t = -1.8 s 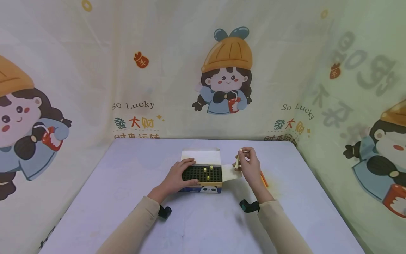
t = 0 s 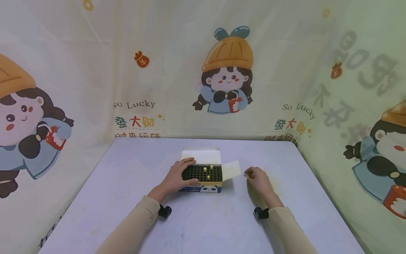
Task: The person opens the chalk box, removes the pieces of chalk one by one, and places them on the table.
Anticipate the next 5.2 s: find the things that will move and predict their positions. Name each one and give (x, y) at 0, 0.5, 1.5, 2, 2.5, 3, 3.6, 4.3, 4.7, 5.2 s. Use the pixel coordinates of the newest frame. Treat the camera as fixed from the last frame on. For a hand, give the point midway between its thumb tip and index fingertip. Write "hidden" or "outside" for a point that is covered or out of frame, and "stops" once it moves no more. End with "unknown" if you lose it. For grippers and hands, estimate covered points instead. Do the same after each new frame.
pale yellow chalk stick: (211, 167) (211, 167) (211, 166) (211, 166) (210, 165) (211, 163) (214, 160) (224, 155) (233, 155) (239, 156)
right hand: (248, 178) (234, 152) (209, 169) (208, 169) (207, 168) (207, 165) (209, 158) (217, 152) (226, 151) (232, 152)

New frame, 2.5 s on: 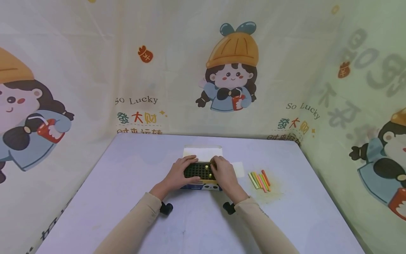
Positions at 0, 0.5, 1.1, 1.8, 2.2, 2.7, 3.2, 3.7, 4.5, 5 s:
pale yellow chalk stick: (213, 164) (213, 162) (217, 158) (227, 154) (236, 154) (242, 155) (242, 156) (243, 158) (247, 160) (248, 162)
right hand: (210, 166) (209, 163) (211, 156) (220, 150) (229, 150) (235, 151) (235, 152) (236, 154) (241, 156) (243, 158)

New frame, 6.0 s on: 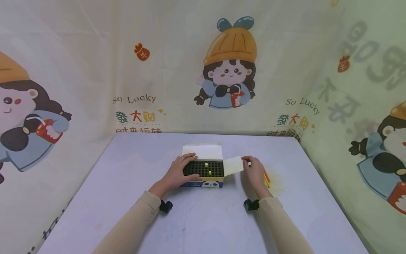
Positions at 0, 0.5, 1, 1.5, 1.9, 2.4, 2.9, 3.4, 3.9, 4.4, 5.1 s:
right hand: (245, 160) (245, 163) (245, 166) (247, 165) (248, 163) (247, 158) (245, 154) (241, 151) (239, 148) (231, 153) (223, 160)

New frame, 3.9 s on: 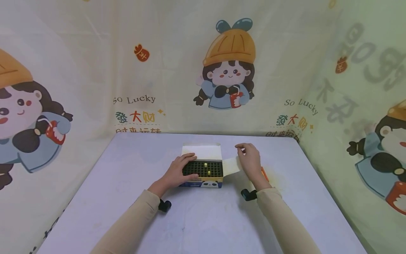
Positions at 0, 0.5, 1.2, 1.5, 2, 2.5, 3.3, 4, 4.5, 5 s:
right hand: (238, 148) (229, 154) (222, 160) (220, 165) (215, 168) (211, 168) (208, 167) (204, 167) stops

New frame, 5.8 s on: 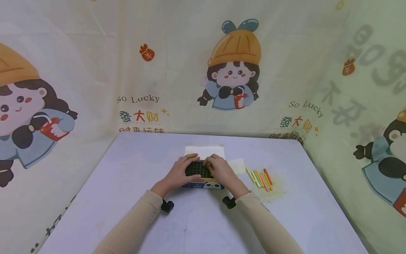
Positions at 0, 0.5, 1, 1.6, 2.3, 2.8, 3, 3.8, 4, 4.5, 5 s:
yellow-green chalk stick: (208, 165) (208, 165) (207, 165) (207, 164) (210, 162) (214, 157) (216, 157) (230, 162) (233, 163) (235, 166) (237, 169)
right hand: (205, 168) (205, 167) (205, 165) (204, 160) (209, 158) (214, 154) (216, 153) (230, 151) (231, 151) (233, 154) (234, 157)

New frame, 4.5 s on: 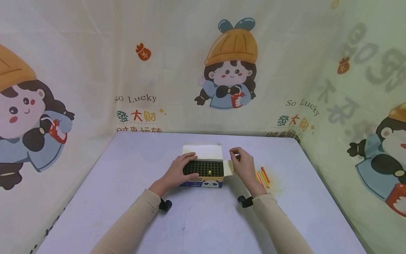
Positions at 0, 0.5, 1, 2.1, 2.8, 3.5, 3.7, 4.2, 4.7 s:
yellow-green chalk stick: (233, 165) (234, 168) (238, 170) hidden hidden hidden hidden (247, 177) (247, 177)
right hand: (230, 153) (232, 156) (235, 157) (241, 167) (244, 170) (244, 170) (244, 170) (245, 160) (238, 148)

